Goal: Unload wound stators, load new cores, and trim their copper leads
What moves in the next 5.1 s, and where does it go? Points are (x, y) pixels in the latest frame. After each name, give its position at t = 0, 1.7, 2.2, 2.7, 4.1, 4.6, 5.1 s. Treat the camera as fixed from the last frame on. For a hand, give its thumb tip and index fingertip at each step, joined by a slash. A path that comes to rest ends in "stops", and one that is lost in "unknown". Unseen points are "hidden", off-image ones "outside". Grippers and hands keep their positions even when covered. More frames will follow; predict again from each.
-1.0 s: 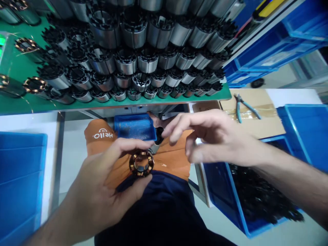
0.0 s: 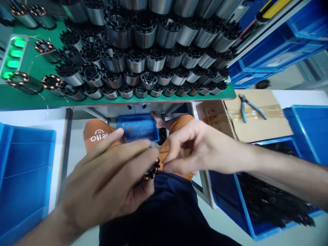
copper-wound stator: (151, 169) (37, 90) stops
copper-wound stator: (48, 51) (26, 35) (150, 138) (169, 128) (162, 137) (151, 145) (129, 146)
left hand: (151, 173)/(162, 160) (29, 30)/(33, 43) (149, 156)/(144, 126) (135, 160)/(151, 158) (146, 148)/(132, 125) (155, 160)/(150, 135) (149, 153)/(132, 137)

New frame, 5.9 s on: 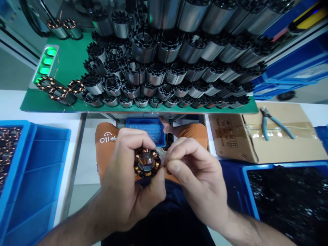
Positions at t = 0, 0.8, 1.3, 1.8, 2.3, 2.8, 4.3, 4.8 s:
copper-wound stator: (147, 163) (143, 167) (146, 173) (146, 170) (147, 172) (149, 174) (165, 184) (164, 178)
left hand: (158, 160)/(155, 150) (168, 168)/(148, 161) (161, 163)/(143, 175) (163, 160)/(148, 171) (160, 161)/(149, 174) (160, 168)/(160, 161) (188, 205)/(168, 160) (169, 184)/(172, 165)
right hand: (164, 162)/(167, 164) (147, 170)/(152, 155) (151, 166)/(155, 160) (149, 165)/(156, 158) (151, 169)/(158, 163) (160, 168)/(165, 174) (178, 176)/(185, 180) (197, 167)/(185, 174)

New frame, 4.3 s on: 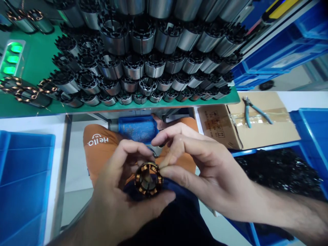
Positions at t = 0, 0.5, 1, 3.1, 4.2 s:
copper-wound stator: (148, 180) (147, 174) (156, 189) (79, 168) (82, 173)
teal-handled wire cutters: (251, 110) (251, 110) (251, 110) hidden (126, 166)
left hand: (170, 198)/(151, 156) (153, 179)/(154, 160) (133, 189)/(164, 201) (104, 156)/(85, 178) (104, 156)/(89, 175)
right hand: (159, 170)/(165, 174) (174, 159)/(169, 167) (167, 197)/(169, 191) unknown

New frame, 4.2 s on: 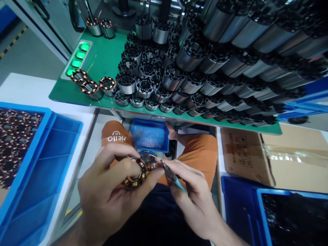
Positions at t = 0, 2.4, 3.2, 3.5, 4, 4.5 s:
copper-wound stator: (92, 90) (92, 90) (120, 156) (137, 166) (142, 168) (147, 151)
teal-handled wire cutters: (172, 176) (159, 153) (169, 166) (175, 175) (180, 176) (165, 164)
left hand: (152, 160)/(142, 177) outside (127, 157)/(123, 163) (161, 162)/(145, 166) (161, 160)/(150, 171) (151, 153)/(150, 152)
right hand: (171, 182)/(156, 160) (159, 158)/(154, 149) (168, 173)/(159, 155) (170, 180)/(160, 155) (175, 183)/(166, 158) (168, 167)/(164, 142)

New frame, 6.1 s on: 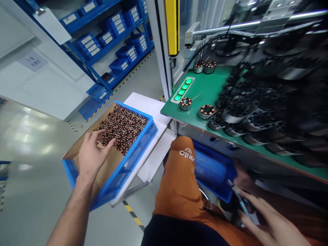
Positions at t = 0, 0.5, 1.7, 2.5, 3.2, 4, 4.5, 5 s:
copper-wound stator: (186, 104) (185, 103) (265, 213) (265, 197) (218, 165) (103, 147) hidden hidden
copper-wound stator: (207, 112) (207, 112) (207, 112) (207, 112) (207, 112) (207, 112) (207, 112) (214, 164)
teal-handled wire cutters: (239, 199) (256, 216) outside (292, 230) (266, 203) (233, 195) (244, 205) (268, 221)
left hand: (116, 137)/(109, 131) (190, 108)/(186, 105) (304, 224)/(286, 229) (273, 204)/(284, 199) (232, 168)/(219, 165) (112, 146)/(106, 145) (208, 118)/(209, 111) (228, 174)/(230, 177)
right hand: (238, 207)/(230, 188) (256, 223)/(240, 198) outside/(299, 220) (278, 231)/(298, 203) (261, 213)/(254, 181) (234, 204)/(228, 183) (245, 216)/(235, 190) (266, 230)/(254, 194)

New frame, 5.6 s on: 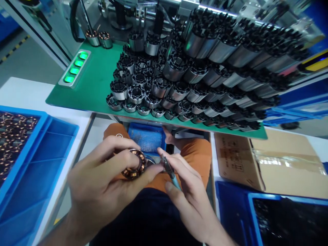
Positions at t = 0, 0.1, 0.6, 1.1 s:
copper-wound stator: (133, 164) (134, 165) (131, 159) (143, 151)
teal-handled wire cutters: (170, 172) (171, 172) (169, 160) (158, 166)
left hand: (157, 160)/(142, 169) (158, 162)/(141, 169) (153, 158)/(138, 166) (148, 155)/(148, 150)
right hand: (167, 178)/(159, 151) (167, 178)/(158, 150) (167, 171)/(155, 150) (158, 168)/(154, 146)

